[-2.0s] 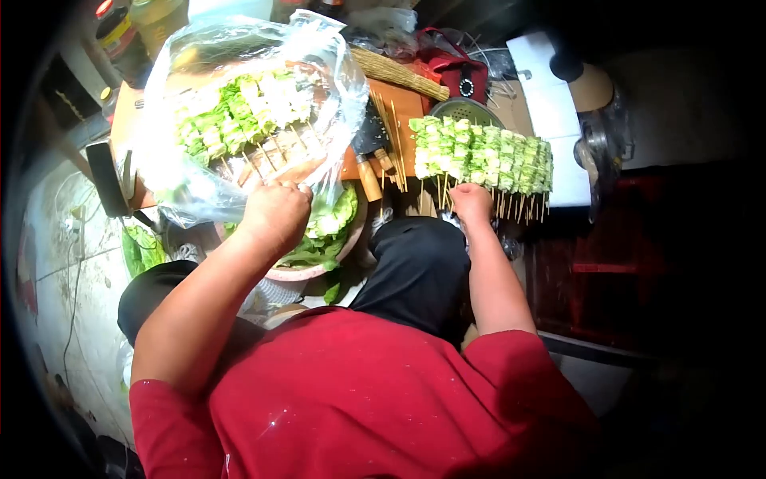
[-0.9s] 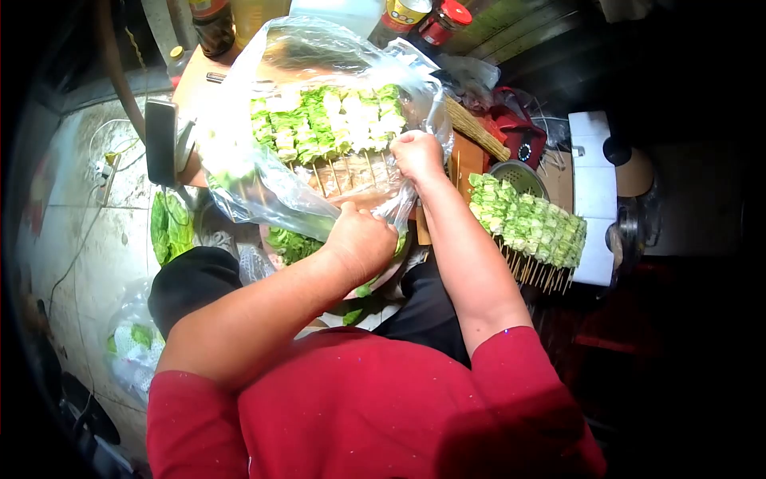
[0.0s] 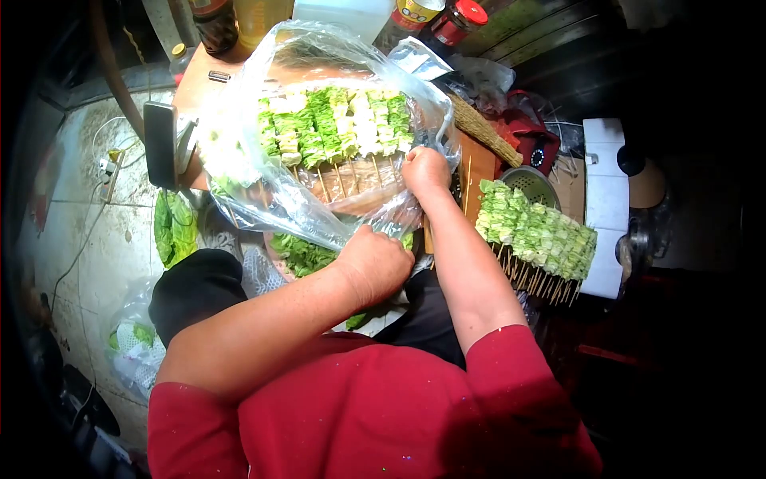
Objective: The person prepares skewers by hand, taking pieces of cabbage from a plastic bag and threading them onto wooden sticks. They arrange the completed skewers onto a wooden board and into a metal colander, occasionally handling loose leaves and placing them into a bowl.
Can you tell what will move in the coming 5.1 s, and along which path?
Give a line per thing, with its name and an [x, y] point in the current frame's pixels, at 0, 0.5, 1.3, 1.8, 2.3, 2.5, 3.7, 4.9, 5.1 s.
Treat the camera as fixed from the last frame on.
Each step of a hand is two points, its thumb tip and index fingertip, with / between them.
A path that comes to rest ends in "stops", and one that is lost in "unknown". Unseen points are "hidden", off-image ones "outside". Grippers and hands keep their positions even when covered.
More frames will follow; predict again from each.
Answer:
clear plastic bag: [332, 129] [338, 139] [370, 160] [355, 158] [337, 139] [335, 139] [320, 140] stops
bunch of cabbage skewers: [497, 210] [497, 210] [505, 219] [505, 217] [482, 177] [358, 174] [231, 151] [224, 149] [224, 148]
left hand: [387, 272]/[388, 267] [376, 255]/[386, 242] [305, 211]/[294, 192] [260, 155]/[201, 123] [225, 149]/[229, 138] [207, 155]/[211, 151] [199, 153]/[200, 155] [189, 133]/[196, 139] [198, 126]/[203, 135]
right hand: [409, 162]/[409, 162] [420, 173]/[422, 167] [495, 254]/[496, 259] [496, 255]/[490, 262] [468, 244]/[460, 242] [384, 250]/[375, 252] [241, 192]/[233, 196] [248, 206]/[251, 206] [251, 208]/[249, 201]

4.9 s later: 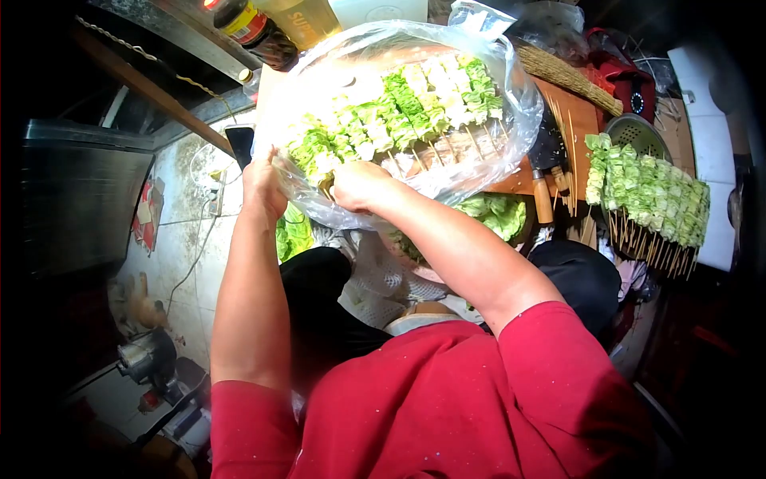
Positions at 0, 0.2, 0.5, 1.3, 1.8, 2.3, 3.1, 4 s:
bunch of cabbage skewers: hidden hidden hidden [704, 231] [699, 222] [701, 226] [477, 175] [344, 129]
left hand: [271, 143]/[281, 147] [277, 135]/[286, 142] [288, 136]/[297, 137] [304, 139]/[311, 139] [295, 134]/[303, 134] [302, 140]/[303, 137] [305, 146]/[301, 137] [305, 150]/[303, 145]
right hand: [344, 197]/[349, 197] [349, 198]/[347, 193] [347, 199]/[347, 193] [672, 264]/[672, 262] [672, 262]/[680, 263] [681, 262]/[680, 262] [514, 260]/[502, 253] [372, 180]/[372, 181]

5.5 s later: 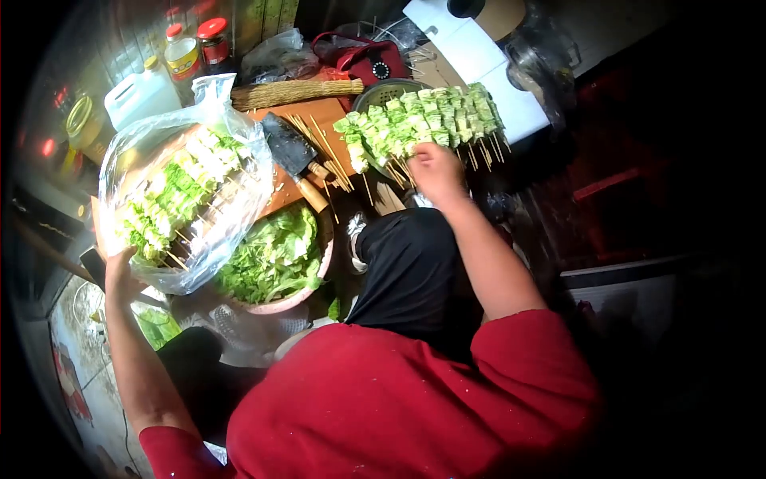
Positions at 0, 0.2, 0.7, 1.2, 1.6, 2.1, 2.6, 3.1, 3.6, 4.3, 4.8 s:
bunch of cabbage skewers: [443, 116] [445, 119] [430, 120] [252, 157] [167, 192] stops
bunch of cabbage skewers: hidden hidden hidden hidden hidden hidden hidden [379, 130] [392, 131] [383, 131] [293, 117]
right hand: [413, 162]/[416, 152] [445, 166]/[456, 160] [436, 159]/[431, 160] [315, 203]/[304, 206] [196, 215]/[193, 220] [195, 224]/[196, 227] [202, 217]/[203, 215] [274, 187]/[274, 180] [412, 161]/[424, 170] [402, 159]/[399, 161] [345, 161]/[333, 164]

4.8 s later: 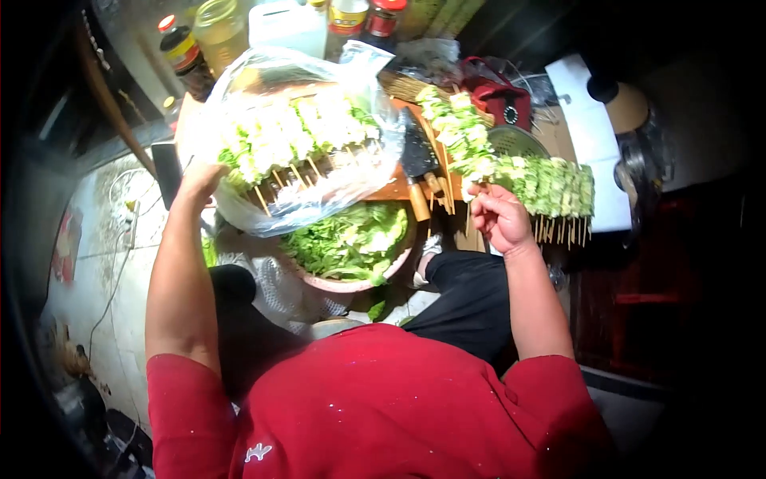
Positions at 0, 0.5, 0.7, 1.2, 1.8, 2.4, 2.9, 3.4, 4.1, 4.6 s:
bunch of cabbage skewers: [458, 132] [325, 117] [322, 120] [321, 121] [327, 121] [330, 123] [330, 123] [330, 123] [330, 123] hidden
bunch of cabbage skewers: [472, 170] [472, 170] [472, 170] [472, 170] [472, 170] [472, 170] [475, 173] [475, 175] [470, 149] [337, 119]
right hand: [484, 193]/[470, 191] [340, 153]/[332, 153] [337, 156]/[330, 157] [342, 155]/[352, 160] [353, 160]/[352, 161] [471, 191]/[473, 188] [489, 212]/[488, 212] [467, 215]/[463, 220] [454, 200]/[449, 197] [341, 170]/[331, 171]

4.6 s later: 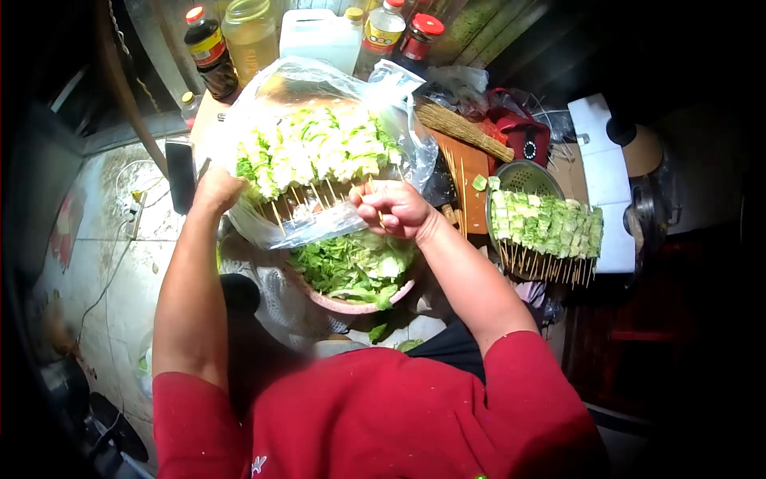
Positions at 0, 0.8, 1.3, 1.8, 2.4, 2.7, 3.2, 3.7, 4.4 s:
bunch of cabbage skewers: [365, 144] [375, 130] [377, 133] stops
bunch of cabbage skewers: hidden hidden hidden hidden hidden [577, 235] [579, 238] [568, 230] [553, 204]
right hand: [367, 200]/[357, 201] [385, 170]/[378, 168] [392, 178]/[390, 178] [396, 175]/[391, 179] [406, 176]/[412, 171] [479, 227]/[479, 221] [557, 271]/[563, 269] [541, 260]/[542, 262] [536, 243]/[528, 239]

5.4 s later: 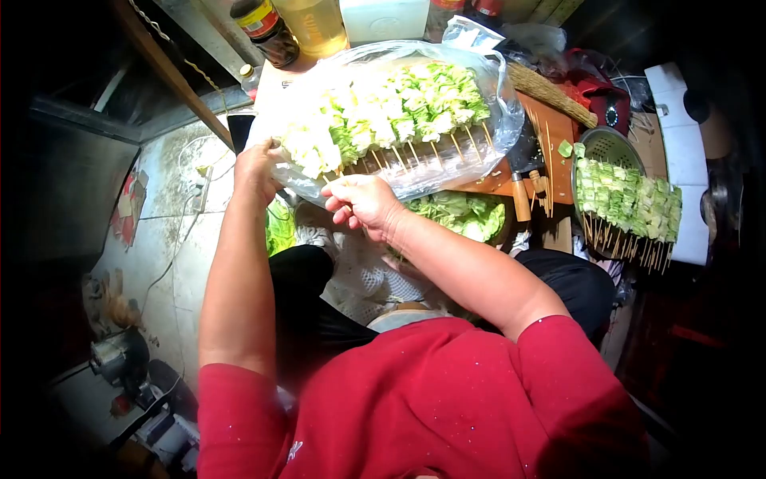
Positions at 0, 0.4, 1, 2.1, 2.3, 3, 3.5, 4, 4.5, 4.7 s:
clear plastic bag: [389, 122] [390, 119] [389, 118] [391, 120] [391, 121] [387, 132] [394, 133] [388, 127] [373, 123] [373, 124]
left hand: [271, 136]/[279, 142] [283, 139]/[284, 140] [296, 157]/[298, 146] [309, 142]/[304, 143] [309, 140]/[303, 142] [309, 139]/[301, 139] [306, 142]/[302, 137] [299, 139]/[299, 146] [289, 134]/[285, 139] [289, 136]/[286, 139]
right hand: [333, 188]/[324, 195] [321, 192]/[317, 199] [333, 187]/[334, 196] [350, 201]/[351, 190] [350, 194]/[355, 184] [350, 241]/[351, 237] [381, 251]/[374, 234] [601, 246]/[600, 234] [650, 258]/[662, 257] [646, 255]/[660, 252]

